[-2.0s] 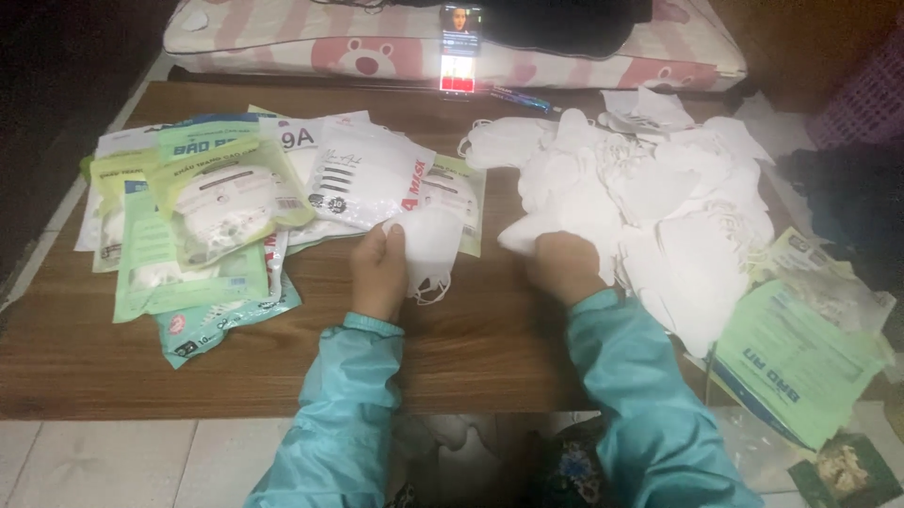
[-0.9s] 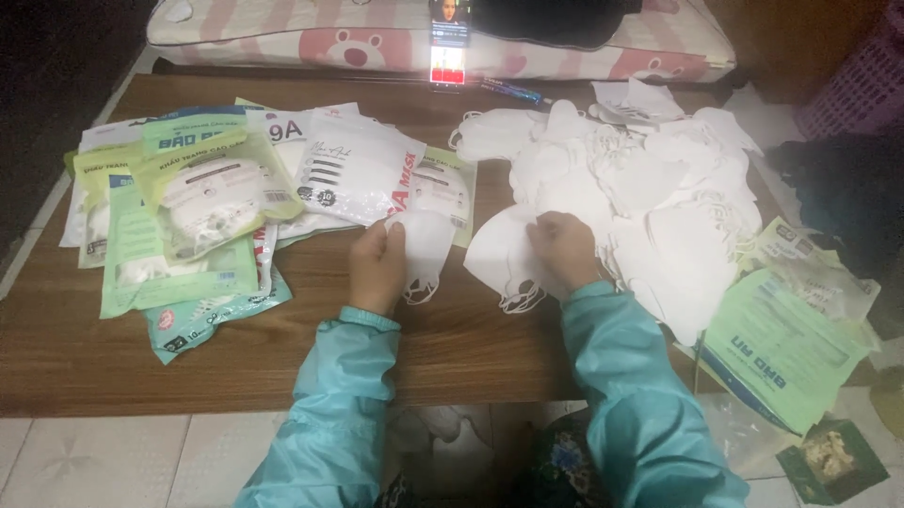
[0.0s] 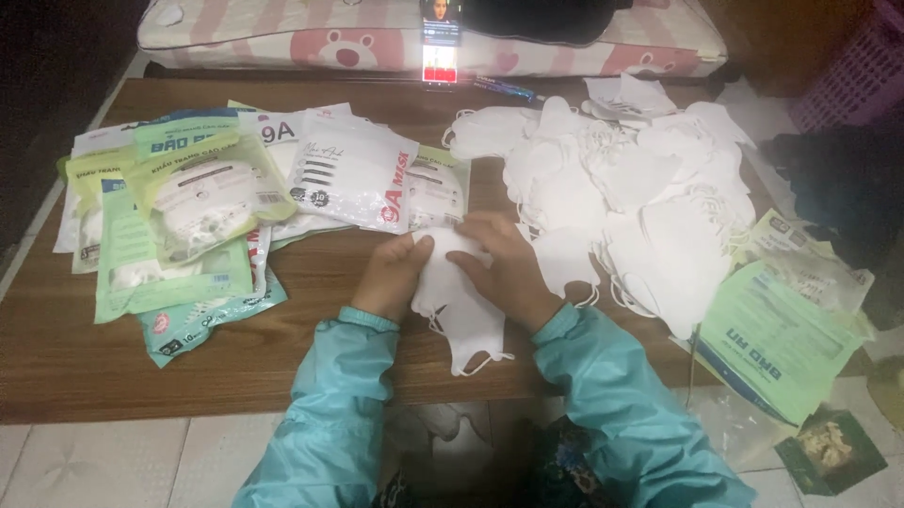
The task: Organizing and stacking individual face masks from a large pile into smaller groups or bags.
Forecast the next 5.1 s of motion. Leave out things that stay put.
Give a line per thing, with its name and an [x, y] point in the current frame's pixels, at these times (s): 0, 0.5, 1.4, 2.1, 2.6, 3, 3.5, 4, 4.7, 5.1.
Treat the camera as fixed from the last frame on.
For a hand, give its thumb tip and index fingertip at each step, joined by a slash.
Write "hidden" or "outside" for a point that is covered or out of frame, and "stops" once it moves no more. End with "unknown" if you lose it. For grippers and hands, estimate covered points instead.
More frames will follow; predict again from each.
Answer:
stack of white face masks: [441, 271] [435, 262] [437, 273] [450, 281] [454, 267] [416, 238] [413, 239] [418, 244] [420, 249] [455, 269]
white folded face mask: [473, 327] [465, 333] [455, 267] hidden hidden hidden hidden hidden hidden hidden
white folded face mask: hidden hidden hidden hidden hidden [483, 263] [496, 253] [495, 278] [500, 252] [464, 266]
left hand: [428, 239]/[434, 239] [407, 231]/[410, 231] [415, 233]/[422, 232] [437, 247]/[440, 243] [438, 249]/[447, 216] [387, 231]/[394, 214] [388, 227]/[392, 216] [395, 229]/[398, 220] [404, 233]/[405, 226] [444, 248]/[438, 248]
right hand: [452, 255]/[456, 226] [460, 316]/[452, 290] [476, 253]/[474, 248] [466, 259]/[469, 247] [470, 249]/[472, 234] [474, 264]/[483, 235] [501, 236]/[513, 194] [518, 266]/[519, 240] [519, 234]/[520, 224] [482, 244]/[482, 236]

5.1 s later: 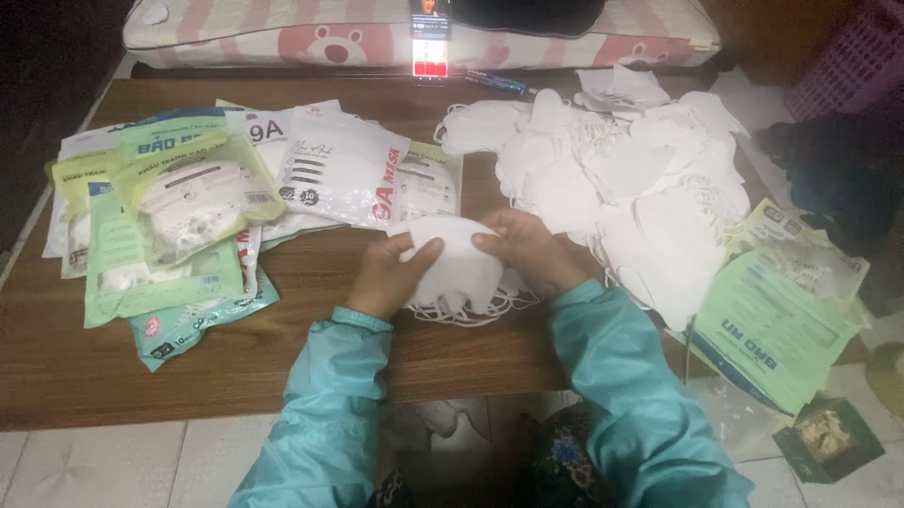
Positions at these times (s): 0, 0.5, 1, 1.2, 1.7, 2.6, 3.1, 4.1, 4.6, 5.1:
stack of white face masks: [449, 264] [418, 248] [413, 251] [413, 250] [406, 249] [413, 251] [417, 254] [429, 256] [432, 270] [419, 253]
white folded face mask: hidden hidden hidden hidden [458, 267] [478, 266] [488, 253] hidden hidden hidden
white folded face mask: hidden hidden hidden hidden hidden hidden hidden hidden [644, 242] [519, 275]
left hand: [438, 243]/[432, 243] [393, 228]/[366, 181] [392, 239]/[403, 224] [391, 239]/[402, 225] [397, 233]/[396, 225] [380, 232]/[362, 202] [398, 238]/[394, 223] [406, 237]/[392, 216] [409, 247]/[417, 234] [395, 236]/[402, 221]
right hand: [476, 238]/[475, 230] [498, 260]/[502, 226] [501, 264]/[512, 243] [504, 261]/[510, 253] [511, 248]/[513, 249] [488, 263]/[503, 234] [497, 237]/[514, 216] [609, 232]/[618, 209] [663, 234]/[685, 203] [561, 242]/[557, 215]

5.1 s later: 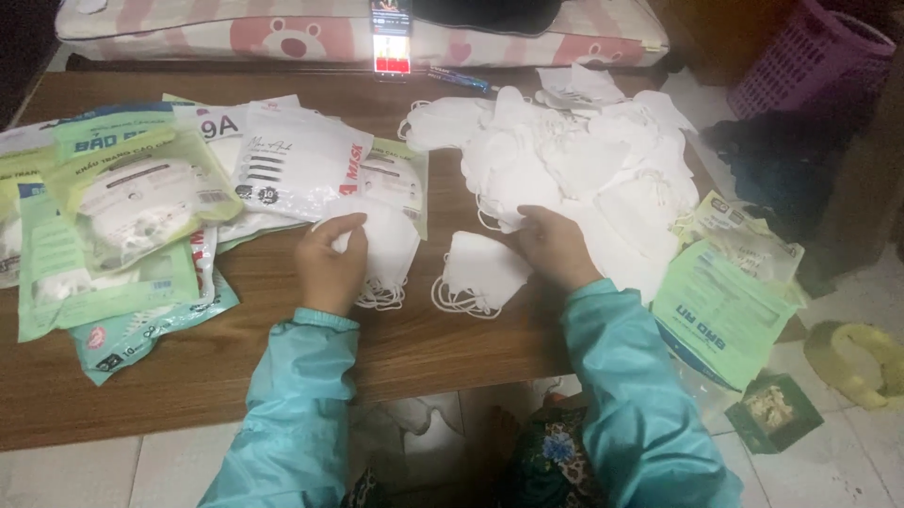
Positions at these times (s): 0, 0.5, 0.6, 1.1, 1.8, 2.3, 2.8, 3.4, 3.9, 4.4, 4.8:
stack of white face masks: [381, 250] [386, 252] [387, 252] [411, 251] [410, 260] [401, 258] [392, 249] [422, 281] [408, 261] [405, 258] [400, 247]
white folded face mask: [484, 270] [482, 269] [483, 268] [450, 269] hidden hidden hidden hidden hidden hidden hidden
white folded face mask: hidden hidden hidden [489, 290] [483, 269] [481, 260] [488, 244] [436, 264] hidden hidden hidden
white folded face mask: hidden hidden hidden hidden hidden hidden hidden hidden [478, 248] [482, 237] [465, 263]
left hand: [357, 233]/[363, 217] [359, 235]/[369, 220] [360, 235]/[368, 219] [425, 254]/[414, 232] [385, 237]/[380, 227] [375, 242]/[391, 230] [378, 237]/[385, 221] [423, 249]/[424, 246] [385, 236]/[378, 225] [377, 240]/[392, 229] [400, 239]/[391, 219]
right hand: [523, 236]/[519, 210] [512, 267]/[512, 241] [516, 262]/[511, 240] [469, 236]/[456, 238] [502, 267]/[508, 240] [506, 258]/[512, 242] [509, 227]/[509, 211] [448, 232]/[440, 230] [496, 264]/[510, 238] [501, 239]/[514, 225] [474, 236]/[481, 215]

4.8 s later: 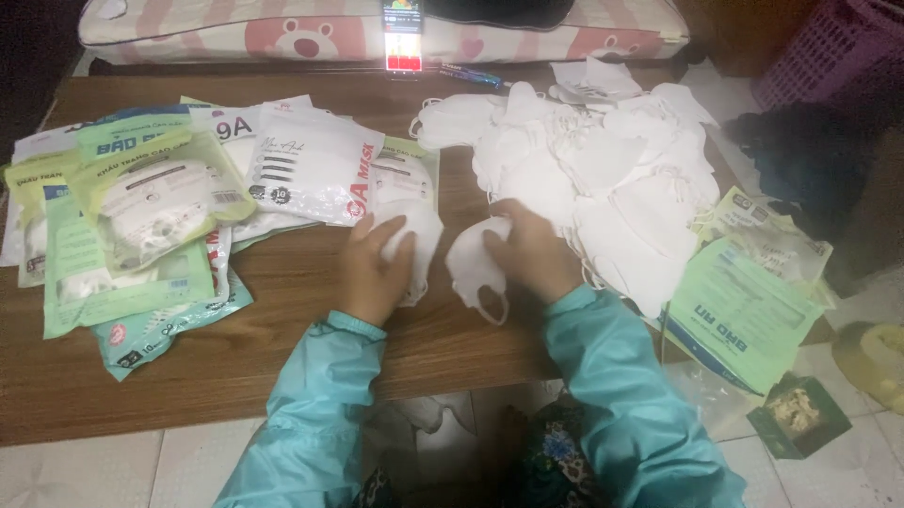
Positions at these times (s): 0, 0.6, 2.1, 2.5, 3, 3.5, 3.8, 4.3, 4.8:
stack of white face masks: [412, 246] [431, 284] [420, 268] [421, 268] [419, 266] stops
white folded face mask: [477, 261] [442, 279] hidden hidden hidden hidden hidden hidden hidden
white folded face mask: hidden hidden [497, 221] [493, 229] [502, 204] [485, 230] [485, 232] [489, 238] [486, 240]
left hand: [412, 237]/[403, 217] [437, 256]/[426, 239] [392, 241]/[394, 230] stops
right hand: [486, 234]/[493, 213] [445, 240]/[448, 210] [516, 242]/[525, 230] [512, 256]/[505, 242] [529, 210]/[527, 196] [506, 237]/[504, 230] [504, 257]/[504, 228] [516, 253]/[516, 253] [514, 254]/[519, 256]

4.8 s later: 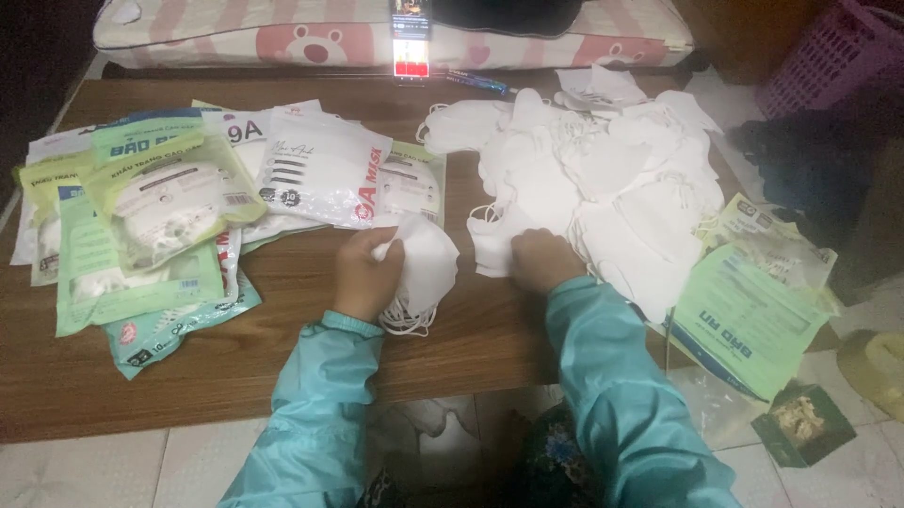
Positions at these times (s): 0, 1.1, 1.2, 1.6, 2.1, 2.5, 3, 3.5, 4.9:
stack of white face masks: [421, 268] [431, 297] [433, 294] [408, 262] [415, 283] [441, 272] [436, 269] [428, 268] [439, 275]
white folded face mask: [493, 243] [452, 287] [450, 284] hidden hidden hidden hidden hidden hidden
left hand: [396, 241]/[397, 231] [426, 251]/[424, 254] [426, 257]/[417, 252] [380, 237]/[366, 228] [398, 244]/[382, 228] [416, 228]/[411, 242] [392, 210]/[402, 214] [395, 210]/[394, 216] [431, 231]/[417, 222]
right hand: [521, 257]/[526, 259] [473, 267]/[472, 274] [469, 258]/[470, 265] [448, 279]/[419, 226] [430, 285]/[416, 249] [452, 285]/[450, 273] [434, 291]/[450, 273] [432, 287]/[449, 283] [426, 280]/[440, 277]

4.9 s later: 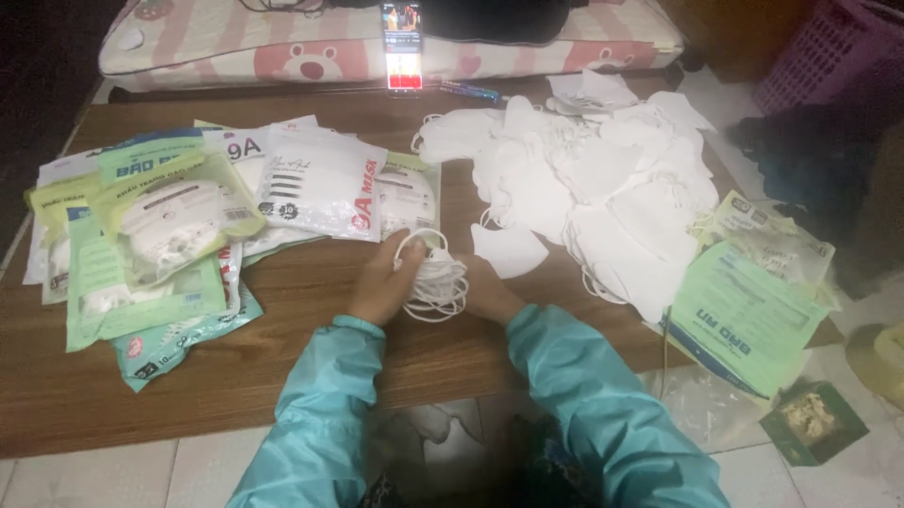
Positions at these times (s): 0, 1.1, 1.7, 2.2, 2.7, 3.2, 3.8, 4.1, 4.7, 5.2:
stack of white face masks: [435, 279] [416, 261] [400, 254] stops
left hand: [423, 236]/[412, 228] [395, 234]/[374, 230] [370, 229]/[380, 225] stops
right hand: [423, 285]/[437, 281] [427, 228]/[430, 205] [435, 235]/[432, 195] [435, 236]/[422, 232] [433, 241]/[424, 219] [440, 231]/[423, 231] [435, 234]/[434, 198] [446, 223]/[430, 215] [431, 234]/[430, 202] [438, 229]/[427, 220]

